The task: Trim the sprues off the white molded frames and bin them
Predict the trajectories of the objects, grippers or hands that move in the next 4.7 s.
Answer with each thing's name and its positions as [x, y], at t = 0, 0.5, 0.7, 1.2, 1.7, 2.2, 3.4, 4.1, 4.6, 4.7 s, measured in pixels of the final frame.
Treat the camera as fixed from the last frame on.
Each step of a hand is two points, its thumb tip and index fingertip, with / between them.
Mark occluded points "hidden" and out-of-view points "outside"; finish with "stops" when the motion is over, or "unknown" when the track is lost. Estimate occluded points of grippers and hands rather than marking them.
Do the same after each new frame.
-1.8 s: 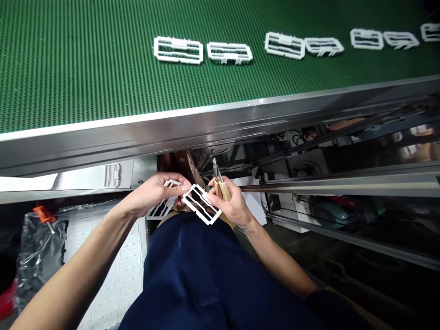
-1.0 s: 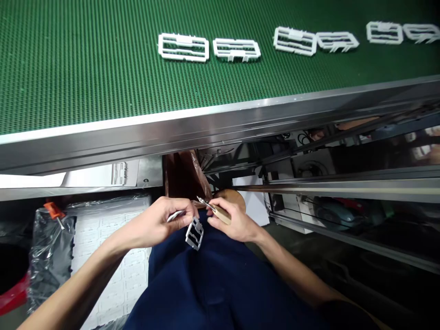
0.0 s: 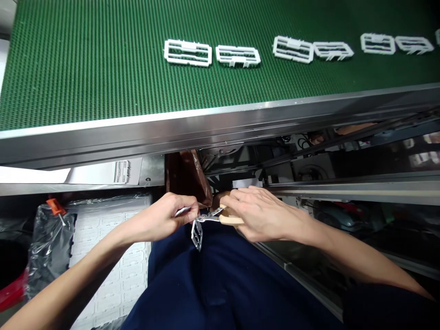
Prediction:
tan-handled cutters: [223, 216] [221, 217] [221, 215] [209, 205] [222, 202] [224, 198] [224, 203] [220, 193] [225, 186] [225, 185]
white molded frame: [182, 211] [184, 212] [184, 212] [183, 203] [184, 200] [180, 205] [180, 220] [186, 216] [182, 211] [182, 211]
white molded frame: [197, 234] [198, 235] [198, 235] [198, 227] [209, 216] [208, 212] [188, 219] [202, 210] [206, 202] [207, 201]
left hand: [193, 215]/[190, 223] [196, 216]/[191, 223] [197, 216]/[193, 223] [201, 205]/[196, 211] [202, 198]/[199, 202] [196, 189]/[197, 199] [188, 197]/[202, 198] [202, 190]/[200, 189] [199, 188]/[200, 185] [198, 187]/[201, 184]
right hand: [238, 219]/[230, 212] [243, 216]/[234, 214] [241, 213]/[233, 212] [204, 220]/[205, 208] [212, 208]/[215, 201] [215, 205]/[217, 198] [228, 205]/[226, 199] [211, 202]/[214, 197] [216, 199]/[218, 191] [216, 199]/[217, 191]

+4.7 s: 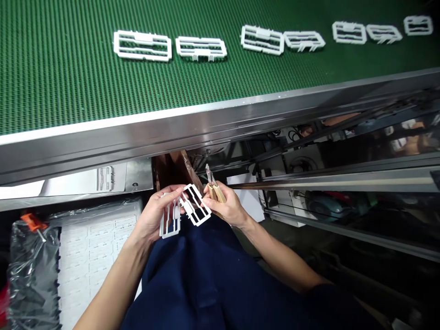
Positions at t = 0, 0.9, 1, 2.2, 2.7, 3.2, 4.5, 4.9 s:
tan-handled cutters: [214, 187] [213, 188] [213, 188] hidden hidden [253, 180] [229, 180] [230, 179]
white molded frame: [169, 217] [170, 215] [169, 215] hidden hidden hidden [158, 224] [160, 218]
white molded frame: [195, 204] [194, 204] [193, 205] hidden hidden hidden [163, 219] [165, 214]
white molded frame: [142, 46] [142, 46] [142, 46] [142, 46] [173, 131] [194, 187] [198, 205] [196, 204]
left hand: [185, 191]/[188, 187] [174, 185]/[186, 186] [173, 185]/[185, 187] unknown

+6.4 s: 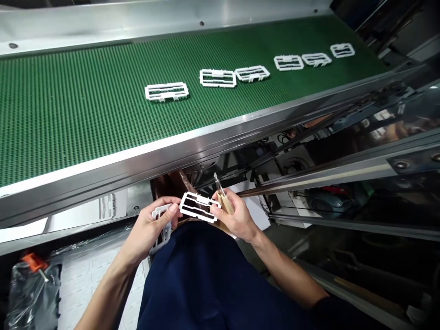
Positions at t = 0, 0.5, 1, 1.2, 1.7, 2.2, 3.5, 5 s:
tan-handled cutters: [223, 197] [211, 205] [226, 225] [230, 228] [232, 229] [232, 230] [222, 214] [217, 207]
white molded frame: [160, 231] [160, 214] [181, 232] [185, 231] [188, 231] [194, 232] [182, 234] [178, 232]
white molded frame: [164, 227] [162, 212] [184, 230] [187, 229] [191, 229] [196, 230] [186, 231] [184, 230]
white molded frame: [200, 207] [193, 217] [204, 252] [206, 253] [207, 255] [211, 257] [193, 228] [195, 225]
left hand: [179, 205]/[181, 202] [180, 207]/[181, 212] [199, 228]/[198, 239] [204, 229]/[198, 242] [207, 230]/[206, 241] [211, 232]/[206, 244] [186, 210]/[202, 207] [185, 214]/[198, 202]
right hand: [213, 210]/[215, 201] [202, 221]/[205, 213] [232, 232]/[224, 221] [237, 233]/[229, 223] [247, 228]/[237, 224] [249, 225]/[241, 224] [213, 223]/[213, 211] [210, 218]/[212, 210]

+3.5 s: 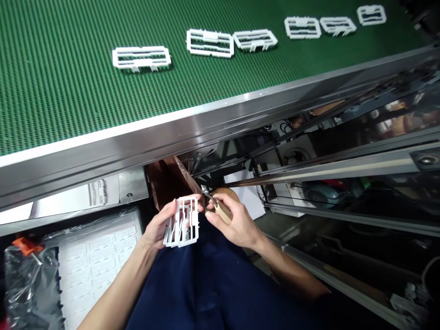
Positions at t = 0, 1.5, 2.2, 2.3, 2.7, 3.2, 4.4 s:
tan-handled cutters: [219, 207] [213, 199] [212, 185] [217, 182] [213, 188] [203, 198] [204, 196]
white molded frame: [174, 226] [170, 225] [173, 219] [173, 219] [172, 218] [170, 220] [149, 212]
white molded frame: [179, 224] [176, 223] [176, 217] [176, 217] [175, 216] [173, 216] [151, 208]
white molded frame: [187, 220] [189, 218] [180, 212] [181, 212] [180, 211] [189, 203] [183, 214]
left hand: [179, 201]/[197, 199] [178, 206]/[193, 193] [175, 190]/[189, 183] [173, 191]/[187, 182] [171, 192]/[185, 182] [182, 191]/[183, 188] [175, 201]/[176, 198]
right hand: [209, 217]/[209, 204] [205, 211]/[207, 202] [201, 199]/[203, 191] [206, 193]/[209, 187] [203, 198]/[205, 192] [194, 209]/[196, 197] [194, 216]/[196, 203]

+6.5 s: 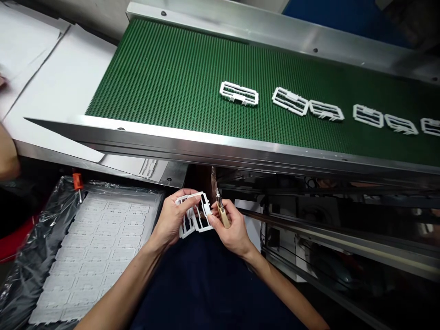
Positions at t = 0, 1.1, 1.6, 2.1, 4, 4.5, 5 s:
tan-handled cutters: [221, 208] [210, 212] [157, 182] [146, 154] hidden hidden hidden
white molded frame: [186, 220] [176, 216] [110, 220] [115, 250] hidden hidden [369, 264]
white molded frame: [189, 217] [179, 213] [114, 217] [115, 248] hidden hidden [370, 279]
white molded frame: [202, 212] [193, 208] [122, 210] [117, 246] hidden hidden [406, 271]
left hand: [202, 196]/[199, 195] [190, 192]/[190, 187] [114, 193]/[120, 197] [114, 231]/[118, 237] unknown
right hand: [210, 218]/[213, 209] [201, 214]/[202, 205] [135, 183]/[144, 175] [125, 197]/[122, 194] outside outside unknown

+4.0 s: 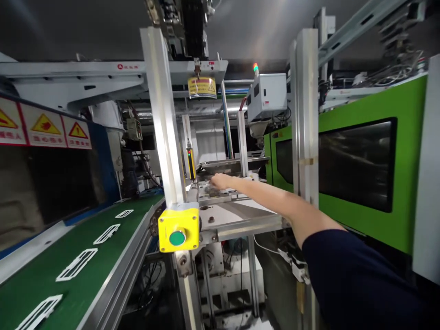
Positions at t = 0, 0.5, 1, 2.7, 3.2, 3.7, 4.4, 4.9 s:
right hand: [213, 190]/[213, 187] [214, 192]/[215, 190] [211, 178]/[209, 182] [219, 194]/[218, 197] [210, 194]/[200, 190] [198, 285]/[170, 265] unknown

